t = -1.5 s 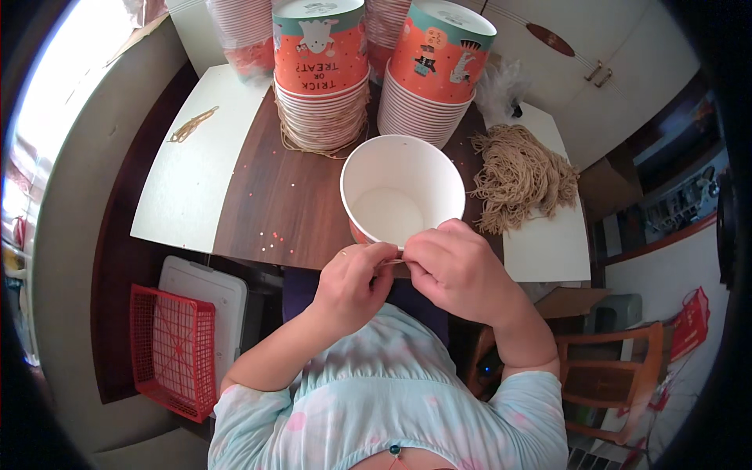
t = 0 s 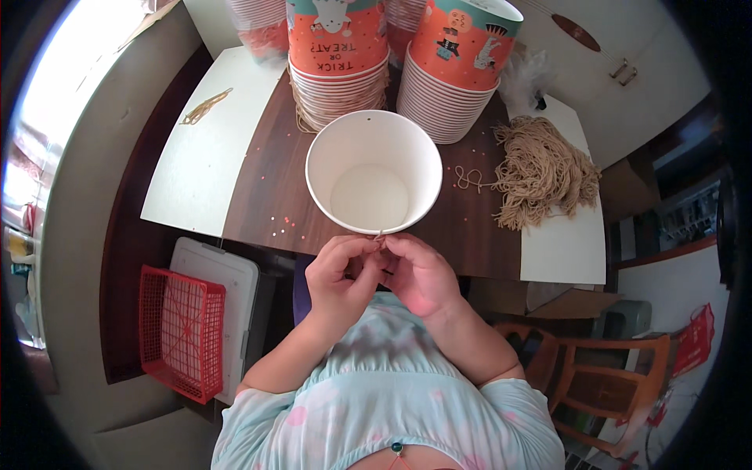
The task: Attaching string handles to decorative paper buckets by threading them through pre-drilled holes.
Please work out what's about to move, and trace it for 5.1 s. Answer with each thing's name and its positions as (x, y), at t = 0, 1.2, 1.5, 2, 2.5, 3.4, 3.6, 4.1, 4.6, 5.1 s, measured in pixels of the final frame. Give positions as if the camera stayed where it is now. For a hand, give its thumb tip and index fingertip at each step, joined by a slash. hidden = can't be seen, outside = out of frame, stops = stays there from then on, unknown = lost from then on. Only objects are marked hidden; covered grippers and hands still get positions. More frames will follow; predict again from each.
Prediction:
orange Halloween paper bucket: (374, 173) (359, 168) (357, 165) (396, 197) (438, 190) (438, 190) (438, 190) (440, 190) (438, 190) (449, 208)
piece of tan twine: (380, 239) (371, 233) (377, 267) (361, 224) (411, 173) (419, 183) (394, 185) (380, 186) (396, 212) (402, 222)
left hand: (375, 253)/(372, 246) (359, 263)/(358, 264) (376, 297)/(373, 301) (263, 224)/(264, 234) (405, 174)/(403, 197) (366, 189)/(371, 186) (356, 197)/(361, 185) (370, 200)/(371, 185) (348, 222)/(351, 223) (397, 216)/(407, 219)
right hand: (393, 238)/(378, 236) (396, 242)/(406, 221) (372, 244)/(369, 235) (467, 229)/(466, 221) (403, 198)/(387, 163) (406, 189)/(406, 187) (397, 188)/(396, 187) (386, 189)/(386, 191) (415, 238)/(405, 192) (406, 248)/(412, 235)

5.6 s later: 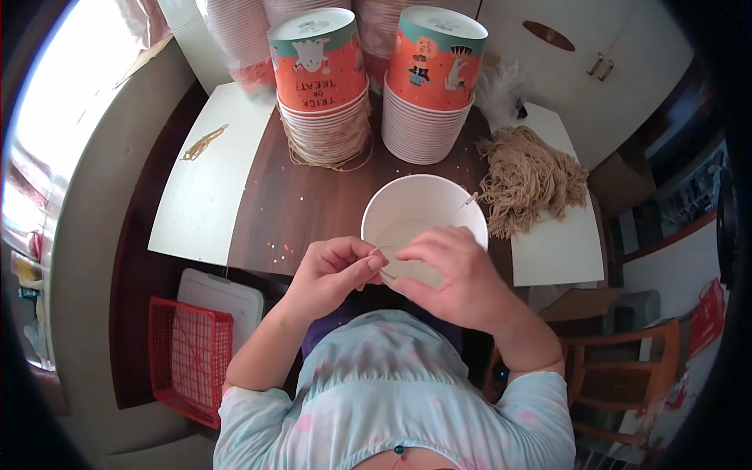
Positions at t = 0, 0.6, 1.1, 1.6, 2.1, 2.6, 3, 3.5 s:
orange Halloween paper bucket: (423, 230) (397, 221) (361, 195) (335, 196) (341, 197) (327, 205) (326, 203) (344, 198)
piece of tan twine: (390, 249) (377, 276) (365, 251) (349, 247) (351, 239) (332, 255) (325, 246) (328, 242)
left hand: (377, 259)/(382, 262) (364, 279)/(363, 271) (366, 261)/(368, 255) (354, 263)/(350, 256) (355, 270)/(354, 260) (337, 273)/(339, 270) (334, 266)/(337, 265) (317, 283)/(320, 290)
right hand: (402, 274)/(412, 263) (391, 293)/(393, 288) (385, 261)/(380, 252) (373, 250)/(356, 248) (371, 258)/(356, 259) (366, 247)/(356, 251) (364, 260)/(371, 239) (347, 273)/(354, 267)

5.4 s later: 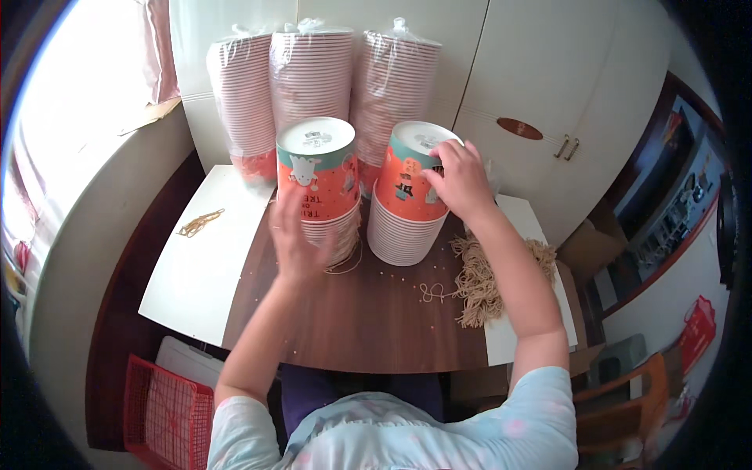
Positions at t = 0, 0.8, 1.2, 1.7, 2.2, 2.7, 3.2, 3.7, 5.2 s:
orange Halloween paper bucket: (417, 172) (440, 113) (466, 55) (518, 94) (370, 314) (351, 311) (359, 313) stops
orange Halloween paper bucket: hidden (428, 164) (430, 123) (420, 145) (414, 171) stops
piece of tan twine: hidden hidden hidden hidden hidden (438, 289) (450, 254) (436, 294) (387, 371)
left hand: (333, 228)/(299, 188) (416, 182)/(359, 148) (409, 209)/(370, 162) (422, 161)/(380, 133) (331, 297)/(335, 286) (305, 300)/(304, 282) (458, 274)/(461, 259) (382, 324)/(389, 335) (387, 385)/(383, 387)
right hand: (425, 176)/(435, 157) (450, 89)/(460, 74) (502, 53)/(520, 45) (570, 123)/(586, 119) (426, 335)/(413, 329) (446, 288)/(446, 282) (464, 226)/(459, 235) (508, 251)/(503, 261) (403, 383)/(394, 375)

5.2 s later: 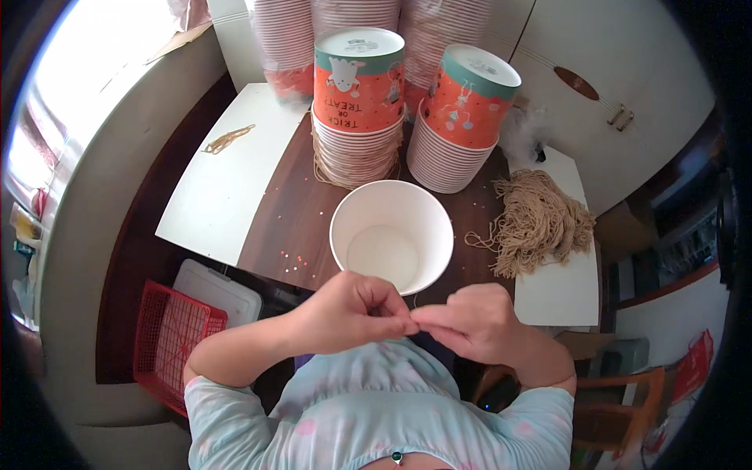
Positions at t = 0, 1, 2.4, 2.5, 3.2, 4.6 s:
orange Halloween paper bucket: (391, 237) (391, 237) (390, 238) (389, 240) (405, 254) (417, 226)
piece of tan twine: (414, 309) (420, 323) (447, 247) (418, 252) (356, 249) (368, 266)
left hand: (411, 326)/(405, 327) (378, 303)/(365, 279) (333, 249)/(335, 227) (333, 250)/(336, 227) (338, 256)/(347, 244) (345, 273)/(345, 275)
right hand: (428, 326)/(420, 315) (431, 282)/(429, 272) (457, 248)/(457, 245) (430, 251)/(428, 247) (363, 248)/(365, 250) (411, 275)/(422, 269)

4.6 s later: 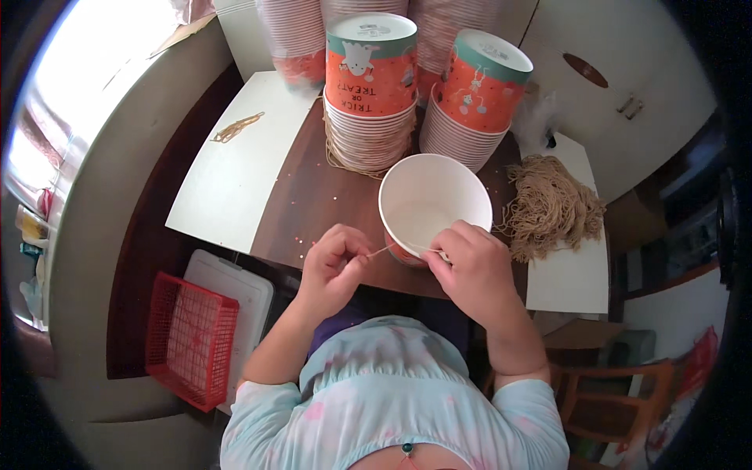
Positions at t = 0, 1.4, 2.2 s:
orange Halloween paper bucket: (434, 209) (429, 221) (353, 205)
piece of tan twine: (385, 249) (399, 283) (368, 268)
left hand: (362, 257)/(362, 259) (393, 303)/(397, 264) (363, 276)/(352, 271)
right hand: (428, 258)/(440, 252) (414, 297)/(410, 288) (378, 275)/(359, 267)

